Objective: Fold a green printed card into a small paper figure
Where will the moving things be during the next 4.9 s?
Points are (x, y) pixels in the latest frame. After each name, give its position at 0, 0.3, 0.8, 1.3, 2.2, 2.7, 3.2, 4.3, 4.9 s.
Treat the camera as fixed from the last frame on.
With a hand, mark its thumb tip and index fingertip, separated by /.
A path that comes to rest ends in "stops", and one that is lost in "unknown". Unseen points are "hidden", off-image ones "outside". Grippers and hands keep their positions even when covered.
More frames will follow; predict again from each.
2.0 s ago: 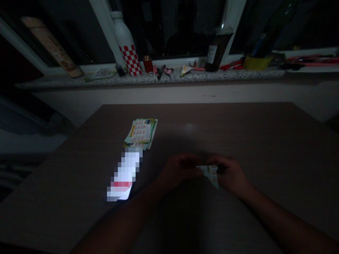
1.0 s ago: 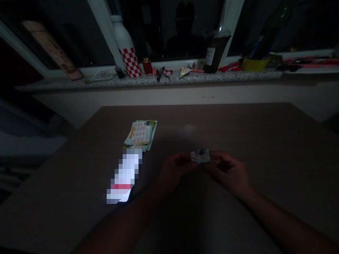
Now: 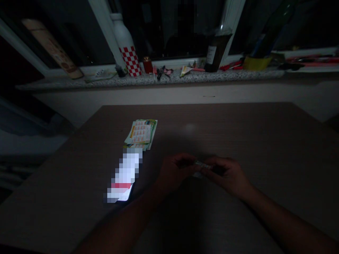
small folded green printed card: (200, 168) (200, 169) (201, 168) (200, 171) (203, 173) (204, 173) (203, 169) (200, 162) (199, 158)
left hand: (200, 168)/(197, 162) (200, 167)/(196, 163) (200, 166)/(198, 163) (200, 167)/(201, 167) (199, 166)/(199, 169) (199, 165)/(199, 166) (204, 169)/(202, 173) (197, 161)/(191, 150) (201, 164)/(202, 167)
right hand: (202, 171)/(201, 169) (203, 170)/(202, 171) (205, 169)/(204, 168) (204, 168)/(203, 168) (206, 167)/(205, 170) (206, 166)/(204, 166) (205, 164)/(202, 164) (207, 161)/(209, 168) (204, 165)/(209, 172)

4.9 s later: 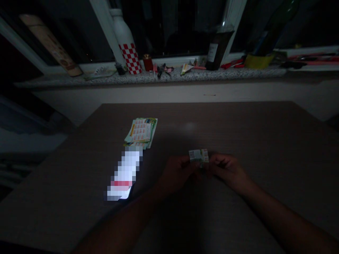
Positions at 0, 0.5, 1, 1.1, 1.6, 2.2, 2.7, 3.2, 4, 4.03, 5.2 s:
small folded green printed card: (199, 157) (198, 157) (200, 156) (200, 156) (196, 154) (197, 156) (197, 163) (201, 163) (200, 165) (200, 165) hidden
left hand: (201, 163)/(202, 166) (198, 163)/(202, 165) (199, 163)/(200, 170) (200, 164)/(201, 171) (198, 160)/(200, 169) (201, 165)/(201, 170) (199, 167)/(197, 165) (195, 164)/(198, 162) (192, 163)/(193, 162) (192, 163)/(193, 162) (199, 172)/(199, 172)
right hand: (204, 164)/(209, 171) (205, 165)/(208, 171) (205, 164)/(209, 171) (205, 165)/(209, 172) (205, 167)/(204, 165) (206, 165)/(207, 168) (207, 166)/(208, 168) (210, 167)/(207, 167) (211, 166)/(209, 166) (211, 166)/(208, 166) (205, 176)/(204, 174)

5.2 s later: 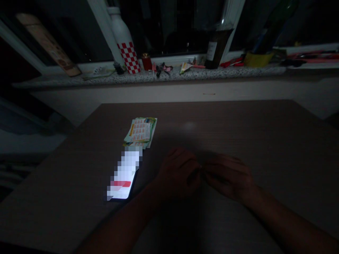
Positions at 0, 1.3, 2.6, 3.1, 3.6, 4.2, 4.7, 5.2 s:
small folded green printed card: hidden (201, 162) (204, 172) (203, 169) (200, 163) (196, 158) (206, 164) (203, 167)
left hand: (199, 171)/(199, 171) (199, 168)/(200, 167) (197, 162)/(195, 164) (197, 167)/(196, 167) (203, 176)/(204, 177) (187, 156)/(188, 156) (197, 170)/(199, 168) (199, 171)/(200, 170)
right hand: (205, 175)/(204, 173) (209, 171)/(206, 163) (210, 162)/(207, 164) (213, 168)/(210, 167) (209, 176)/(210, 177) (220, 160)/(221, 163) (212, 163)/(212, 162) (208, 172)/(206, 168)

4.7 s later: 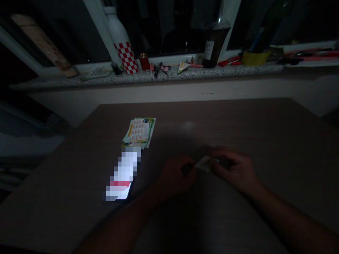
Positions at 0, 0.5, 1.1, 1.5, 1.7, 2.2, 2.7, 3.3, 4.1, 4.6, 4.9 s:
small folded green printed card: (204, 164) (200, 167) (204, 169) (200, 162) (200, 159) (200, 156) (200, 161) (199, 162) hidden hidden (199, 168)
left hand: (195, 170)/(197, 167) (197, 170)/(198, 170) (199, 174)/(201, 174) (189, 161)/(189, 161) (192, 159)/(190, 158) (196, 163)/(194, 160) (194, 162)/(193, 163) (196, 165)/(195, 165) (197, 167)/(197, 167) (198, 171)/(199, 170) (192, 168)/(193, 166)
right hand: (210, 162)/(209, 162) (206, 171)/(204, 168) (210, 170)/(211, 173) (214, 163)/(213, 160) (206, 163)/(206, 161) (207, 163)/(208, 160) (205, 166)/(204, 165) (205, 165)/(201, 162) (204, 171)/(201, 171) (204, 174)/(201, 173) (207, 173)/(204, 173)

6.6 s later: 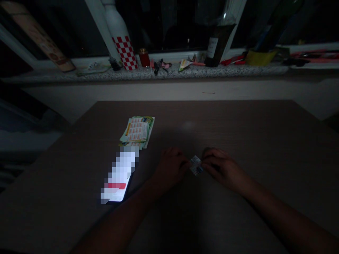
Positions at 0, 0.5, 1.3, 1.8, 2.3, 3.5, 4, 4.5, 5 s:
small folded green printed card: (196, 165) (198, 165) (202, 161) (203, 163) (205, 164) (205, 165) (204, 167) (202, 167) (207, 162)
left hand: (191, 165)/(188, 165) (193, 162)/(190, 163) (195, 163)/(196, 162) (198, 162)/(197, 164) (201, 164)/(195, 161) (202, 165)/(203, 170) (202, 166)/(204, 170) (202, 166)/(202, 170) (204, 167)/(203, 164)
right hand: (204, 167)/(201, 166) (205, 163)/(204, 165) (211, 162)/(210, 161) (210, 161)/(212, 165) (210, 161)/(213, 167) (205, 167)/(208, 161) (208, 168)/(208, 156) (209, 167)/(208, 152) (208, 163)/(213, 155)

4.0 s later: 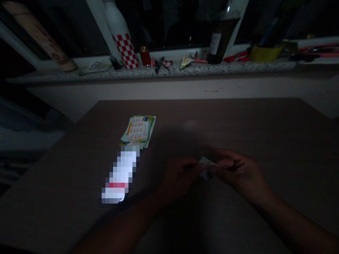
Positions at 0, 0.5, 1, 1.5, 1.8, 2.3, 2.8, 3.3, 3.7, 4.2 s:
small folded green printed card: (207, 168) (205, 167) (209, 162) (207, 164) (210, 164) (211, 162) (211, 162) (210, 165) (206, 163) (208, 173)
right hand: (211, 168)/(210, 156) (212, 167)/(211, 152) (211, 164)/(216, 156) (208, 167)/(227, 168) (210, 167)/(230, 168) (212, 163)/(233, 166) (212, 163)/(233, 167) (210, 165)/(231, 169) (213, 163)/(226, 166) (212, 166)/(208, 160)

